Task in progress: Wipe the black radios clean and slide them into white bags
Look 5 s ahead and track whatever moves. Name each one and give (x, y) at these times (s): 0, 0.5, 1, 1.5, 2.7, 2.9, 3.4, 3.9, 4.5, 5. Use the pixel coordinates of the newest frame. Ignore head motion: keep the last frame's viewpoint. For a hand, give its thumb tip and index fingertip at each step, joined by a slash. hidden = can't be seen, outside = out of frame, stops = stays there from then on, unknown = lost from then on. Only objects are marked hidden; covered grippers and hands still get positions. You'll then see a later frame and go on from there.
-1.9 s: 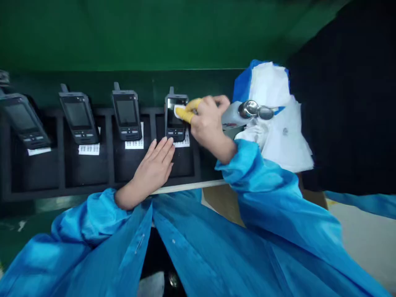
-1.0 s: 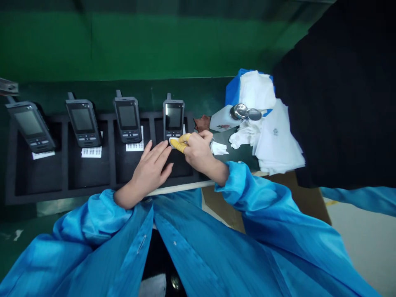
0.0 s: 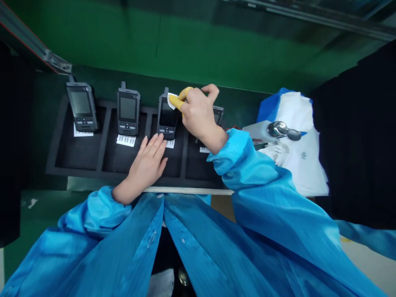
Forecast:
small white wipe: (171, 101) (163, 104) (167, 101) (169, 132) (128, 126) (126, 98) (134, 97) (131, 139) (106, 109) (86, 116)
left hand: (165, 156)/(168, 141) (165, 157)/(168, 142) (164, 156)/(167, 142) (165, 157)/(169, 142) (134, 153)/(136, 141) (134, 153)/(138, 144) (129, 152)/(139, 145) (98, 154)/(89, 130) (91, 148)/(98, 135) (98, 150)/(106, 136)
right hand: (182, 101)/(173, 108) (168, 109)/(166, 115) (175, 98)/(169, 106) (177, 134)/(169, 136) (130, 122)/(134, 128) (130, 104)/(133, 112) (140, 97)/(139, 101) (135, 140)/(134, 142) (111, 116)/(106, 116) (86, 114)/(97, 119)

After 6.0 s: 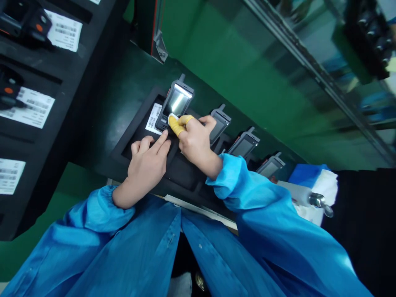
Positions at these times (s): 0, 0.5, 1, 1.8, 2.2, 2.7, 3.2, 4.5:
small white wipe: (172, 119) (169, 98) (182, 101) (269, 168) (235, 132) (176, 92) (155, 127) (285, 214)
left hand: (163, 152)/(172, 144) (146, 152)/(156, 149) (145, 152)/(155, 151) (149, 149)/(157, 146) (170, 150)/(173, 132) (169, 151)/(173, 133) (164, 150)/(169, 142) (225, 178)/(224, 170)
right hand: (177, 127)/(169, 126) (176, 105)/(170, 112) (189, 109)/(176, 106) (272, 176)/(257, 173) (242, 142)/(224, 135) (181, 102)/(172, 111) (160, 132)/(155, 136) (316, 224)/(317, 214)

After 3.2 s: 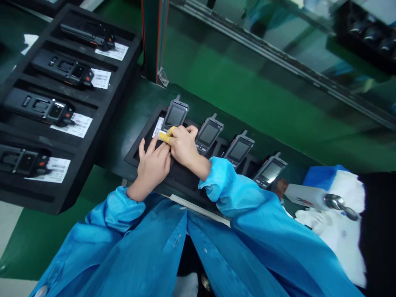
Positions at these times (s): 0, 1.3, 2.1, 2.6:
small white wipe: (161, 135) (301, 220) stops
white bag with recycling logo: hidden hidden outside (247, 190)
left hand: (168, 153)/(173, 147) (221, 172)/(220, 167) (326, 233)/(294, 207) (264, 177)/(252, 176)
right hand: (165, 139)/(162, 143) (341, 232)/(342, 221) outside (293, 191)/(275, 183)

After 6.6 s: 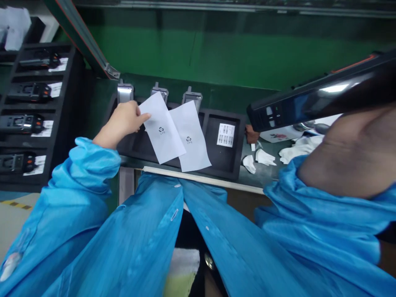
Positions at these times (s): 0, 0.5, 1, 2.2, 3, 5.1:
black radio: hidden hidden hidden (333, 53) (345, 1) (255, 117)
white bag with recycling logo: (161, 129) (162, 128) (164, 121) (239, 107) hidden hidden
left hand: (150, 117)/(143, 115) (153, 110)/(143, 103) (155, 105)/(152, 95) (210, 107)/(200, 112) (226, 117)/(210, 116) (303, 7)/(299, 26)

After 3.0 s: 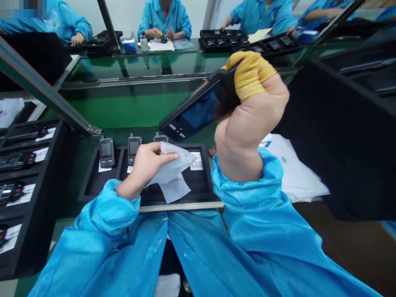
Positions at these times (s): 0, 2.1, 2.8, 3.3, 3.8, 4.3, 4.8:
black radio: (201, 107) (193, 154) (194, 166) hidden hidden hidden hidden
black radio: (161, 139) (161, 139) (161, 139) (161, 139) (164, 153) (169, 119) (172, 121)
white bag with recycling logo: (171, 163) (200, 142) (192, 162) stops
white bag with recycling logo: (174, 186) (174, 186) (166, 171) (156, 168) (140, 175) (145, 169) (150, 168)
left hand: (179, 155)/(171, 155) (182, 114)/(191, 113) (155, 165)/(146, 161) (148, 157)/(143, 157) (146, 151)/(142, 156) (150, 147)/(142, 163) (158, 152)/(148, 156)
right hand: (244, 56)/(226, 55) (194, 152)/(197, 125) (192, 157)/(194, 144) (165, 139)/(166, 134) (158, 138)/(156, 137) (182, 85)/(183, 85) (191, 93)/(183, 86)

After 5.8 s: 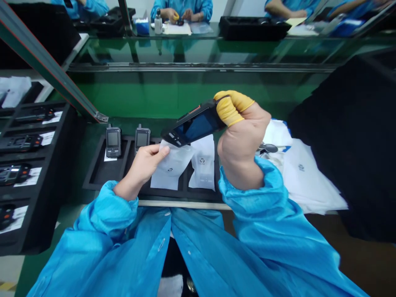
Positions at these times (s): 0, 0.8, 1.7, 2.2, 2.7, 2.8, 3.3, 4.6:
black radio: (195, 125) (192, 137) (190, 138) (174, 160) hidden hidden hidden hidden
white bag with recycling logo: (170, 165) (168, 163) (188, 139) (172, 154) (170, 159) stops
white bag with recycling logo: hidden hidden hidden (307, 168) (296, 164) (298, 163) (231, 146) (120, 164)
left hand: (174, 147)/(170, 156) (181, 147)/(180, 141) (179, 133)/(186, 132) (161, 126)/(168, 132) (173, 135)/(170, 127) (172, 135)/(166, 123) (203, 139)/(202, 137) (92, 152)/(108, 142)
right hand: (217, 99)/(215, 96) (194, 105)/(192, 109) (189, 115)/(187, 104) (345, 105)/(320, 102) (299, 156)/(307, 157) (304, 155)/(312, 156) (231, 146)/(230, 148) (102, 154)/(111, 148)

